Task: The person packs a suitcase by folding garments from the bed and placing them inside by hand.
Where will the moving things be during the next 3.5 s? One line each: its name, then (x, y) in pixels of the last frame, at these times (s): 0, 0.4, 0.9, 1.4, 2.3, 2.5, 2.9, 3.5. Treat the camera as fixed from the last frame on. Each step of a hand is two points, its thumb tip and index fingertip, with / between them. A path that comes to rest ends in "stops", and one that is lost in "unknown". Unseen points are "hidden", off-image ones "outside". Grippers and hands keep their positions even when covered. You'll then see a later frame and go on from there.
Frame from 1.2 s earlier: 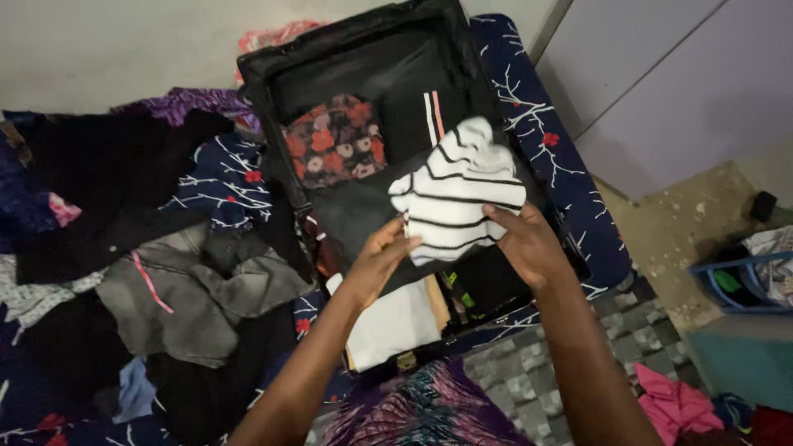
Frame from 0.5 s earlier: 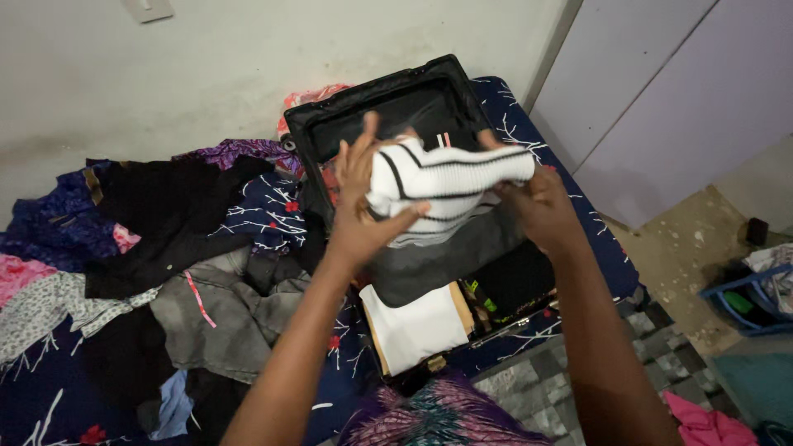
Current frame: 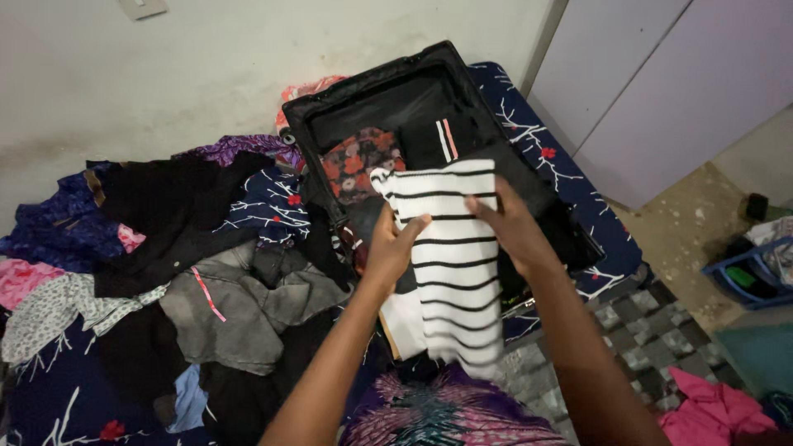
white garment with black stripes: (452, 248) (441, 220) (552, 235) (583, 222) (586, 206) (574, 213) (583, 201) (593, 192)
left hand: (429, 217)/(415, 195) (446, 225)/(413, 209) (557, 235)/(529, 224) (583, 238)/(559, 229) (510, 224)/(507, 233) (517, 210)/(519, 216) (520, 222)/(524, 226) (477, 297)/(473, 302)
right hand: (474, 198)/(474, 181) (517, 276)/(492, 279) (573, 259)/(545, 247) (610, 235)/(585, 239) (589, 236)/(585, 219) (581, 237)/(578, 221) (586, 232)/(589, 218) (533, 254)/(523, 235)

